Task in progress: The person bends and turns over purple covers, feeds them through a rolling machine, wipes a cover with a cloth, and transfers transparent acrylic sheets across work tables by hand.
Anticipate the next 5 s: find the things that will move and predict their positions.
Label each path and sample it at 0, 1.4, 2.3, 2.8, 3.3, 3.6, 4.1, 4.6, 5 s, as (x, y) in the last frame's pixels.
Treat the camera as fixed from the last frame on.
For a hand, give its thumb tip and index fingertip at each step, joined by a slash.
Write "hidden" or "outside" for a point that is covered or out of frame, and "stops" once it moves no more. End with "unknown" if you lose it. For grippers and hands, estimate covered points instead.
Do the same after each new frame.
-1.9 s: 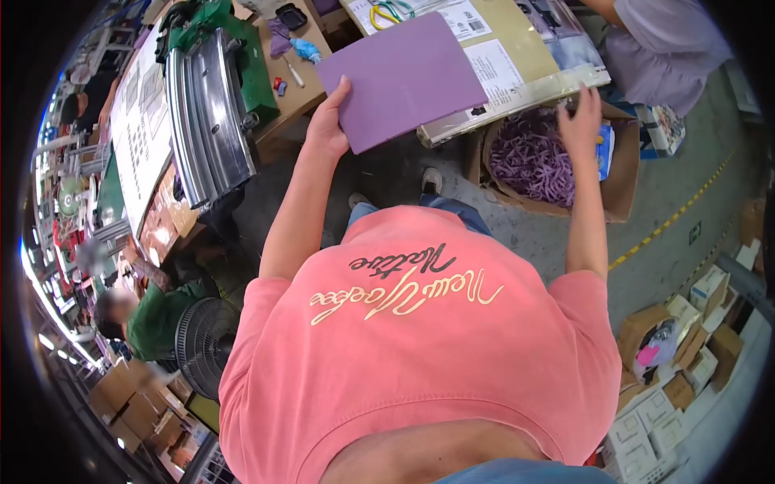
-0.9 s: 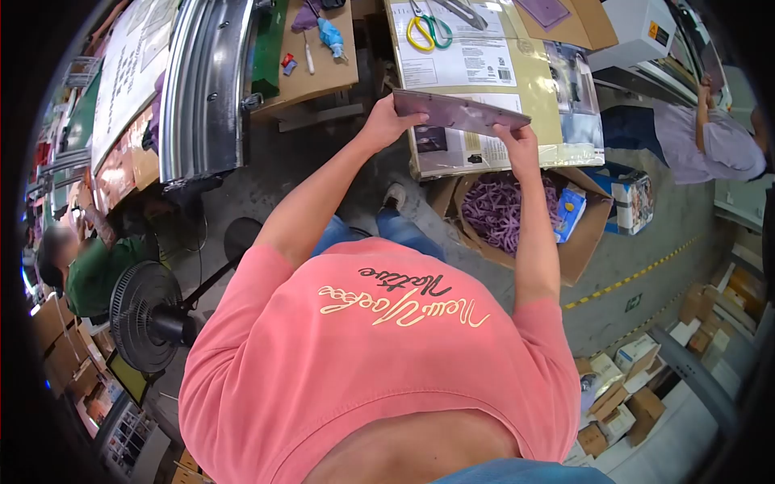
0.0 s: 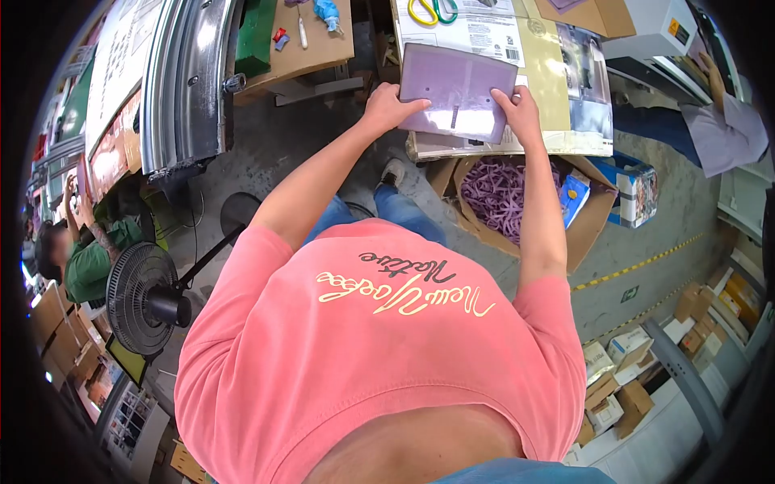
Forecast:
stack of purple covers: (457, 94) (451, 94) (473, 103) (461, 99) (462, 97) (464, 97) (463, 96) (467, 103) (462, 103)
purple cover with clear template: (457, 92) (450, 95) (471, 103) (460, 99) (460, 97) (462, 96) (461, 96) (467, 102) (454, 122)
left hand: (424, 104)/(406, 99) (434, 109)/(421, 73) (474, 85)/(471, 49) outside (432, 111)/(401, 76) (442, 109)/(410, 72) (441, 109)/(409, 83) (437, 106)/(409, 81) (380, 75)/(409, 86)
right hand: (496, 94)/(505, 98) (460, 101)/(481, 76) (504, 108)/(520, 102) (496, 117)/(513, 108) (498, 115)/(518, 107) (499, 115)/(520, 107) (506, 111)/(517, 110) (519, 99)/(521, 102) (525, 109)/(513, 100)

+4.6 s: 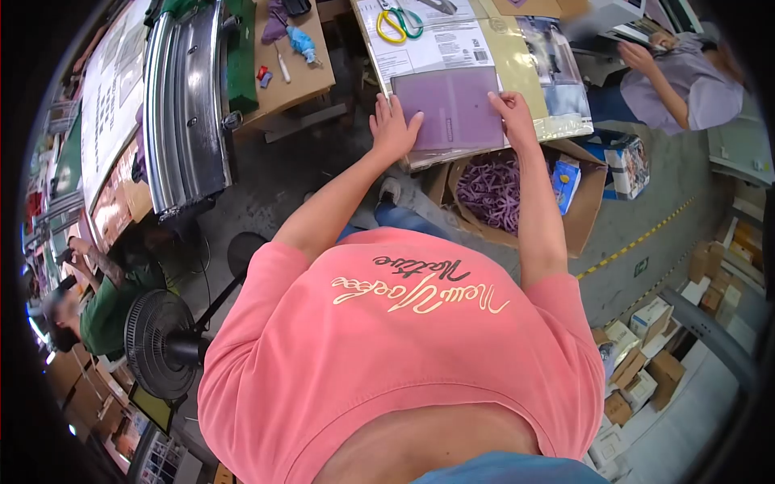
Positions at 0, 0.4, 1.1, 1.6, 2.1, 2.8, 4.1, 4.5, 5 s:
purple cover with clear template: (447, 109) (437, 130) (147, 178) (104, 245) (101, 224) (98, 190) (117, 159) stops
transparent acrylic sheet: hidden hidden hidden outside outside outside (125, 52) hidden outside
transparent acrylic sheet: hidden hidden (131, 74) (131, 74) (131, 74) (131, 74) (123, 89) (82, 119) hidden
left hand: (419, 117)/(390, 98) (363, 96)/(390, 101) (107, 270)/(117, 248) (104, 272)/(107, 265) (98, 253)/(101, 247) (91, 223)/(95, 217) (105, 111)/(108, 107) (66, 153)/(76, 141) unknown
right hand: (493, 96)/(495, 98) (498, 103)/(486, 97) (107, 135)/(116, 118) (108, 100)/(119, 89) (148, 35)/(149, 37) outside/(183, 1) (126, 67)/(129, 67) unknown

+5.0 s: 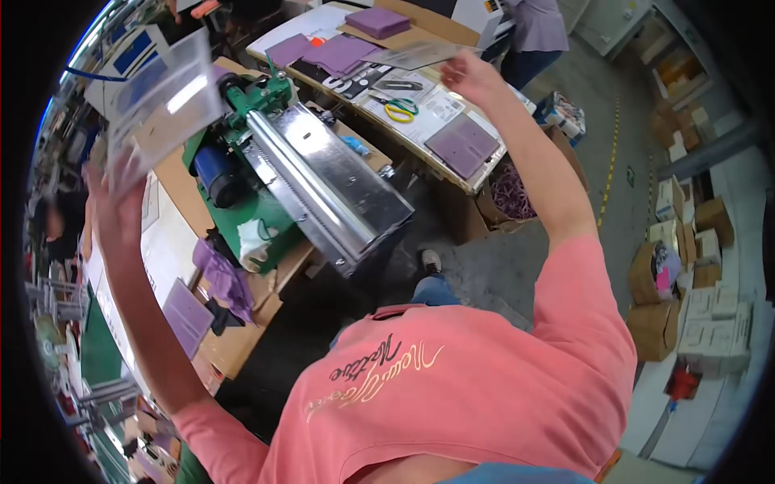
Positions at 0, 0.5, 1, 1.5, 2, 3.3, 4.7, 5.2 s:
purple cover with clear template: (461, 145) (461, 145) (461, 145) (461, 145) (461, 145) (457, 158) (483, 133) (459, 111)
transparent acrylic sheet: (412, 54) (434, 70) (419, 94) (422, 98) (418, 93) stops
transparent acrylic sheet: (163, 109) (377, 46) (371, 66) (393, 61) (385, 81) stops
left hand: (97, 171)/(115, 153) (360, 20)/(355, 42) (357, 56)/(361, 69) (378, 53)/(378, 65) (355, 68)/(367, 83) (447, 167)/(438, 169) (652, 116)/(650, 113) (545, 119)/(520, 63)
right hand: (453, 58)/(449, 60) (454, 77)/(452, 76) (441, 108)/(438, 109) (439, 110)/(431, 109) (462, 125)/(452, 127) (481, 137)/(480, 126) (513, 109)/(505, 108) (500, 80)/(483, 81)

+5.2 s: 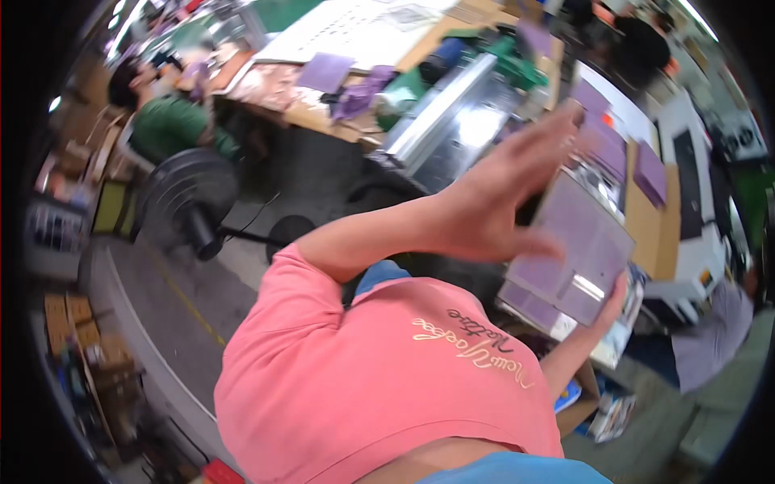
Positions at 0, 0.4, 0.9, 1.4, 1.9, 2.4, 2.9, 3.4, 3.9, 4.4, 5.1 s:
purple cover with clear template: (573, 246) (487, 175) (435, 92) (432, 96) (524, 163) (484, 140) (442, 119) (386, 89) (413, 64) (514, 158) (463, 138)
left hand: (559, 253)/(591, 157) (437, 115)/(464, 134) (366, 117)/(383, 127) (358, 124)/(364, 135) (352, 73)/(365, 72) (404, 85)/(400, 76) (418, 88)/(414, 80) (361, 62)/(371, 68) (380, 29)/(396, 39) (373, 70)/(400, 70) (418, 82)/(407, 74)
right hand: (620, 275)/(613, 259) (580, 191)/(567, 179) (538, 120)/(527, 110) (530, 120)/(536, 110) (575, 184)/(577, 176) unknown

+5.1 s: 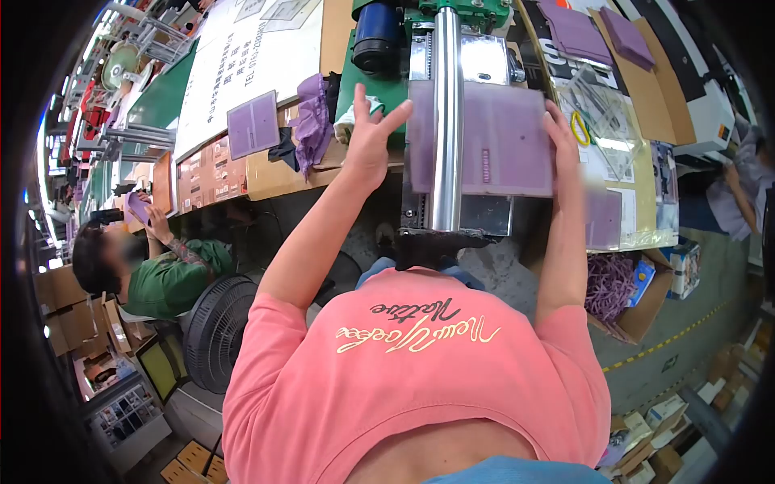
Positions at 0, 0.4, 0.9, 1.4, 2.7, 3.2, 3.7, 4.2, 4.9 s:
purple cover with clear template: (481, 138) (405, 137) (291, 142) (205, 150) (233, 135) (212, 138) (211, 97) (176, 124) (214, 210)
left hand: (396, 108)/(362, 94) (347, 123)/(356, 119) (247, 132)/(257, 136) (173, 155)/(178, 153) (209, 147)/(217, 147) (193, 154)/(207, 150) (190, 155)/(207, 137) (177, 164)/(186, 140) (206, 227)/(215, 214)
right hand: (554, 119)/(548, 111) (577, 145)/(579, 130) (295, 110)/(292, 62) (115, 311)/(114, 303) (261, 117)/(260, 121) (221, 108)/(224, 110) (231, 60)/(235, 55) (214, 122)/(217, 92) (201, 194)/(200, 175)

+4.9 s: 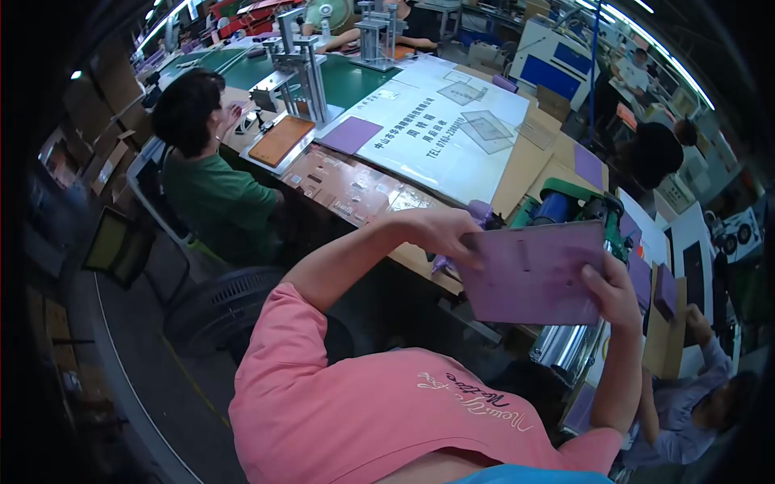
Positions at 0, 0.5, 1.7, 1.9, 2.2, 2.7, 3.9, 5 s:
purple cover with clear template: (533, 273) (546, 276) (573, 303) (585, 308) (602, 309) (592, 297) (593, 326) (619, 347)
left hand: (472, 263)/(476, 260) (500, 280)/(511, 275) (554, 259)/(556, 266) (567, 277)/(569, 284) (541, 314)/(543, 315) (569, 238)/(573, 252) (587, 276)/(594, 288) (595, 324)/(597, 324)
right hand: (581, 275)/(570, 260) (610, 286)/(606, 270) (608, 326)/(604, 315) (617, 328)/(612, 317) (639, 331)/(634, 321) (670, 306)/(649, 274) (617, 351)/(612, 340) (645, 369)/(644, 356)

